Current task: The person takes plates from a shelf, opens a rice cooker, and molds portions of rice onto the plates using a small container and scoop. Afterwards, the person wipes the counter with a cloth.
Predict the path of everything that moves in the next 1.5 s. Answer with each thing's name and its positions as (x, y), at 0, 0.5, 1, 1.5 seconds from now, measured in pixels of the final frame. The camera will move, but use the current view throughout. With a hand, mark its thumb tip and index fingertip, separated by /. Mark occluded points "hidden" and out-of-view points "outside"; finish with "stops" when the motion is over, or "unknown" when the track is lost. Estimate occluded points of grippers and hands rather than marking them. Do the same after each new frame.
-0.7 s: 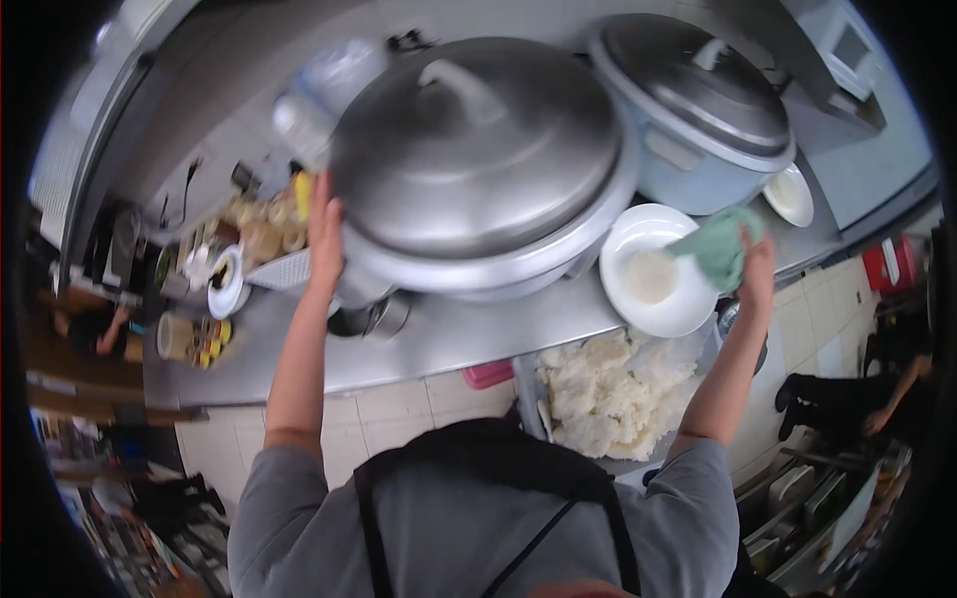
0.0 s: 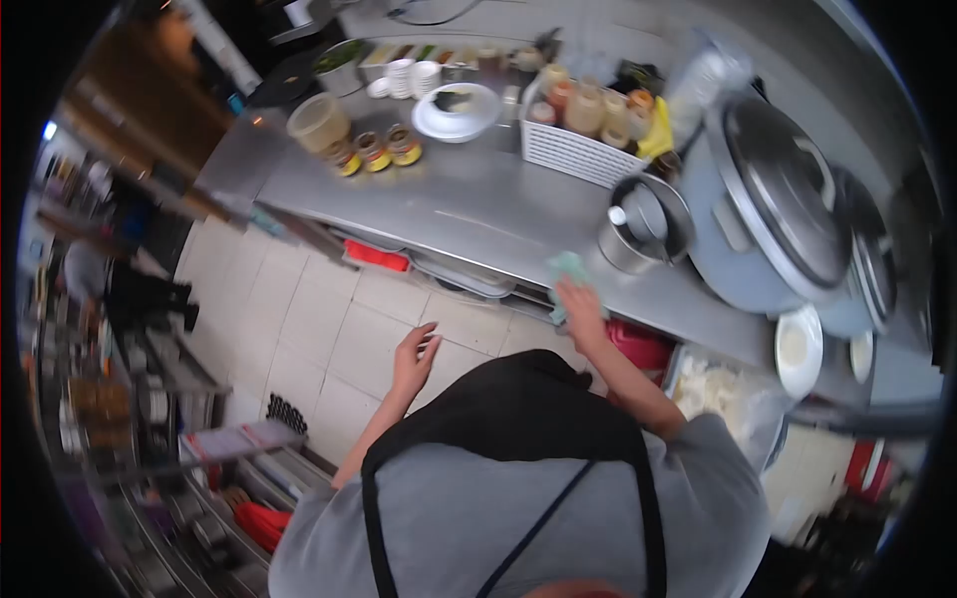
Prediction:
green cloth: (568, 284) (517, 195) (535, 208) (535, 208)
left hand: (440, 338)/(436, 325) (408, 375)/(403, 374) (435, 340)/(426, 343) (443, 360)/(433, 369)
right hand: (568, 307)/(560, 288) (528, 235)/(534, 216) (776, 318)/(784, 310) (778, 327)/(782, 319)

